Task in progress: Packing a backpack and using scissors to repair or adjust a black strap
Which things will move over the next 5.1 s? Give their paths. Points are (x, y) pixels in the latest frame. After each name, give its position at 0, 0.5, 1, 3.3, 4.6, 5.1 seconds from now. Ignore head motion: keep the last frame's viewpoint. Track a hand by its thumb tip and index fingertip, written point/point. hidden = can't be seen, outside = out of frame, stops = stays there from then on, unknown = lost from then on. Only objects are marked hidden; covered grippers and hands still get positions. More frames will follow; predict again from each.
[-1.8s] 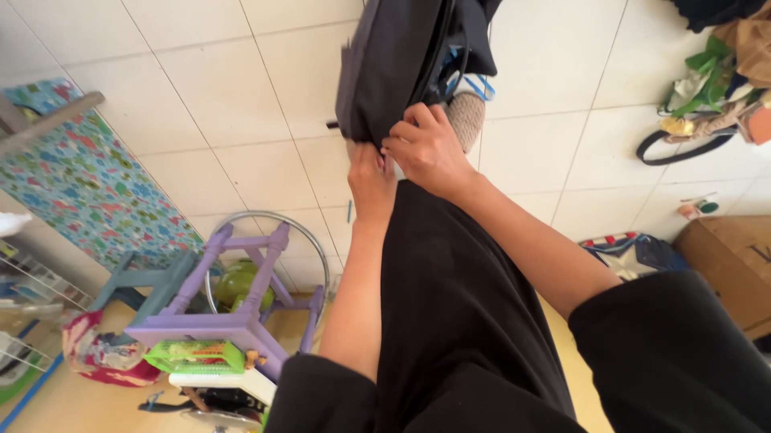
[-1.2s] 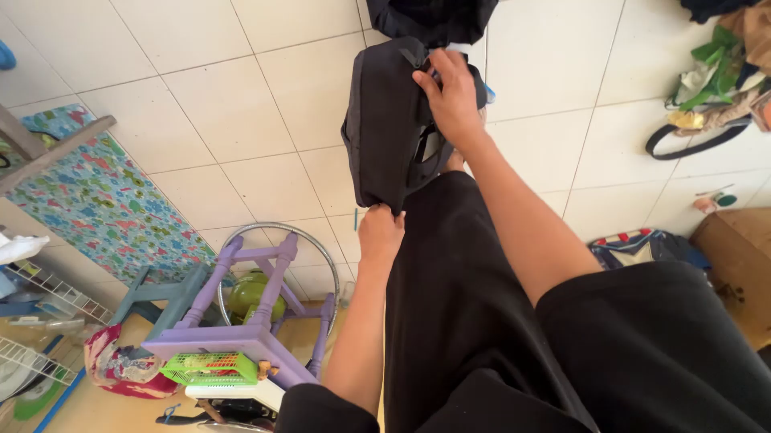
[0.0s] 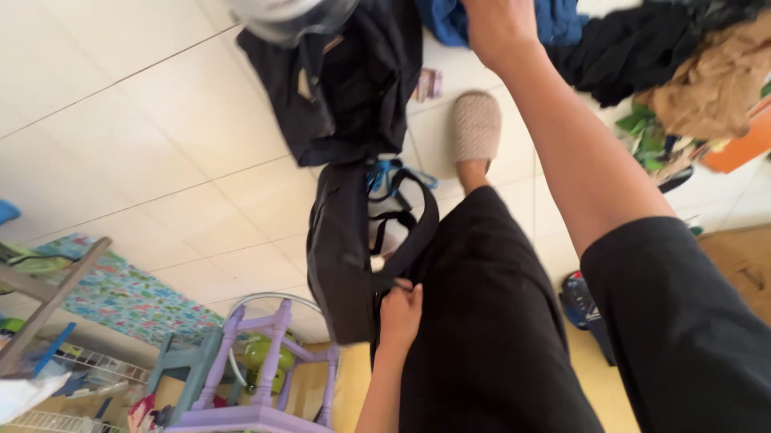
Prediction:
black and gray backpack: (359, 250) (391, 247) (390, 240) (616, 317) (590, 360) (546, 318)
bundle of blue clothes: (506, 22) (541, 2) outside outside hidden hidden
left hand: (419, 284)/(412, 291) (442, 253)/(450, 284) (426, 263)/(438, 285) outside outside outside
right hand: (492, 33)/outside outside outside outside outside outside

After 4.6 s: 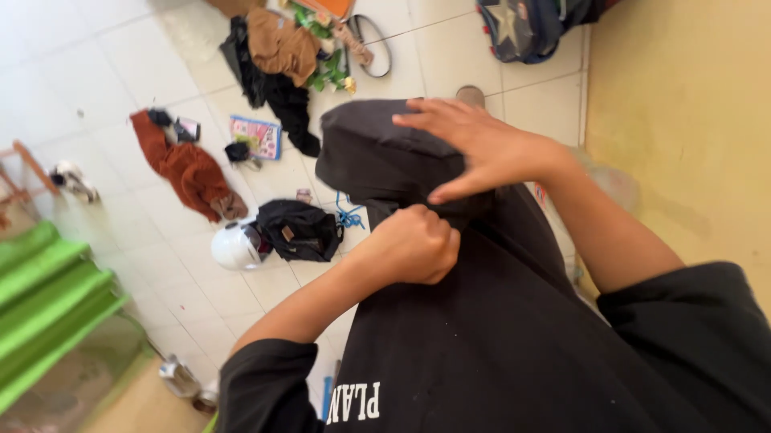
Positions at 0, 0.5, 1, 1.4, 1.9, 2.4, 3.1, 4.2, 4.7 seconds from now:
black and gray backpack: (392, 154) (491, 79) (460, 51) (505, 11) (507, 4) outside outside stops
black belt strap: (370, 46) (370, 46) (370, 46) (370, 46) (370, 46) (370, 46) (370, 46) (370, 67) (385, 36)
small beige cloth: (353, 46) (353, 46) (353, 46) (353, 46) (353, 46) (353, 46) (353, 46) (330, 73) (281, 95)
left hand: (446, 247)/(435, 245) (474, 145)/(467, 147) (523, 58)/(521, 55) outside (463, 34)/(477, 48) outside (416, 76)/(415, 82) (324, 69)/(316, 69) (376, 35)/(352, 9)
right hand: (431, 207)/(397, 126) (501, 119)/(504, 124) (478, 120)/(476, 120) (516, 54)/(511, 52) (518, 75)/(515, 75) (529, 13)/(522, 13) outside (369, 45)/(363, 38) (387, 30)/(385, 11)

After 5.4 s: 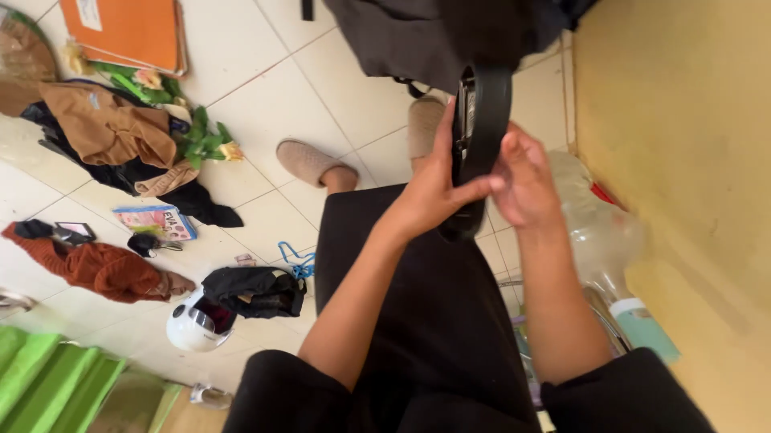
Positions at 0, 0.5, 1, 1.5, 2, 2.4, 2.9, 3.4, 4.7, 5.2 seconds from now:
black belt strap: (479, 138) (703, 159) hidden hidden hidden hidden hidden hidden hidden hidden
left hand: (500, 180)/(452, 94) (727, 147)/(734, 120) unknown
right hand: (498, 128)/(477, 116) (738, 118)/(761, 74) unknown

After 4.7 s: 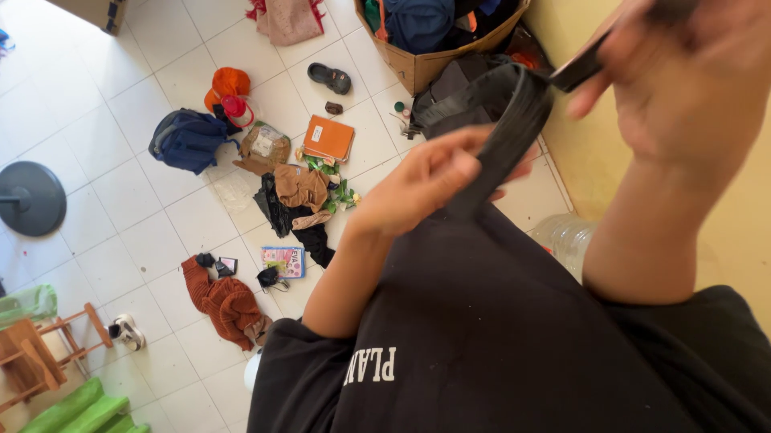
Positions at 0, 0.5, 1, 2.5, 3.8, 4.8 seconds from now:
black belt strap: (512, 126) (476, 101) (457, 105) (476, 121) (429, 91) (427, 86)
left hand: (467, 144)/(513, 146) (477, 89)/(499, 45) (512, 174)/(498, 67) (469, 122)/(488, 75) (457, 119)/(423, 51) (468, 128)/(422, 68)
right hand: (609, 34)/(624, 43) (633, 114)/(646, 99) (599, 66)/(628, 57) (518, 41)/(530, 32) (477, 111)/(474, 105) (495, 128)/(494, 133)

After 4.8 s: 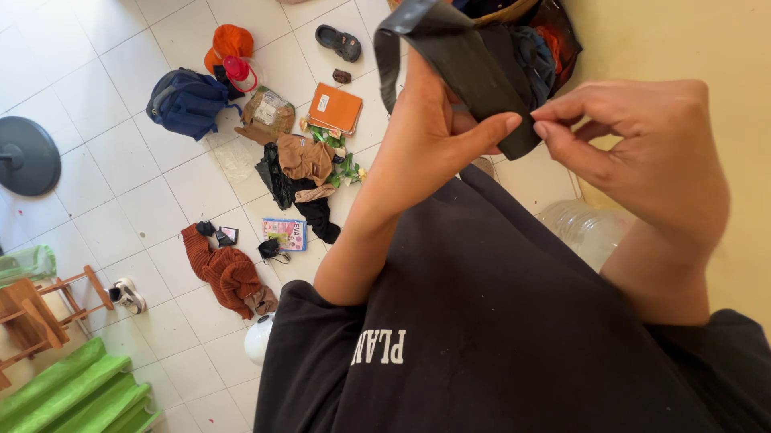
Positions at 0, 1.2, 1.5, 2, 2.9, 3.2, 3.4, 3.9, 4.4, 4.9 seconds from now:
black belt strap: (470, 66) (463, 68) (468, 70) (470, 82) (464, 96) (473, 115) (467, 117) (474, 115) (480, 154) (486, 160)
left hand: (514, 118)/(466, 45) (498, 126)/(465, 53) (500, 134)/(468, 59) (500, 140)/(480, 39) (494, 151)/(469, 19) (499, 175)/(488, 43) (493, 176)/(480, 46) (503, 174)/(485, 47) (487, 231)/(505, 153) (493, 224)/(482, 168)
right hand: (541, 118)/(539, 124) (532, 147)/(530, 145) (535, 148)/(541, 160) (530, 152)/(530, 158) (535, 148)/(541, 165) (546, 128)/(543, 142) (532, 149)/(520, 128) (506, 151)/(516, 161) (593, 1)/(609, 3) (475, 98)/(477, 105)

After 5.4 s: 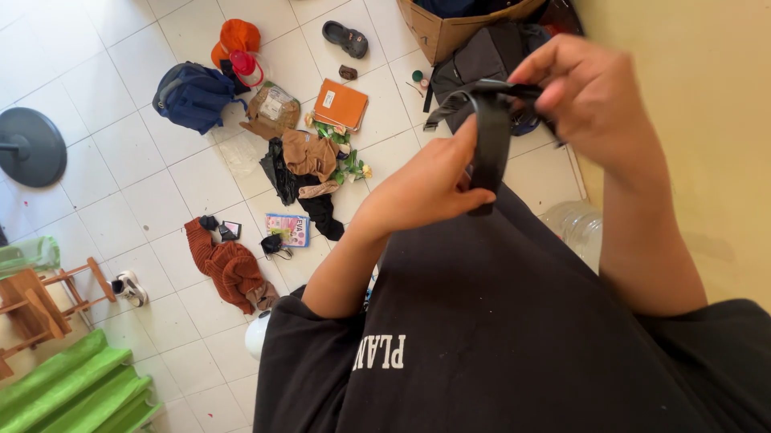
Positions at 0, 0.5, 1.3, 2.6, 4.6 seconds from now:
black belt strap: (489, 132) (500, 136) (476, 153) (498, 122) (524, 73)
left hand: (491, 202)/(490, 136) (516, 200)/(520, 119) (473, 95)/(529, 148) (482, 153)/(501, 145) (450, 32)/(544, 9)
right hand: (534, 85)/(540, 86) (503, 86)/(527, 93) (498, 87)/(524, 97) outside/(587, 37) (631, 38)/outside

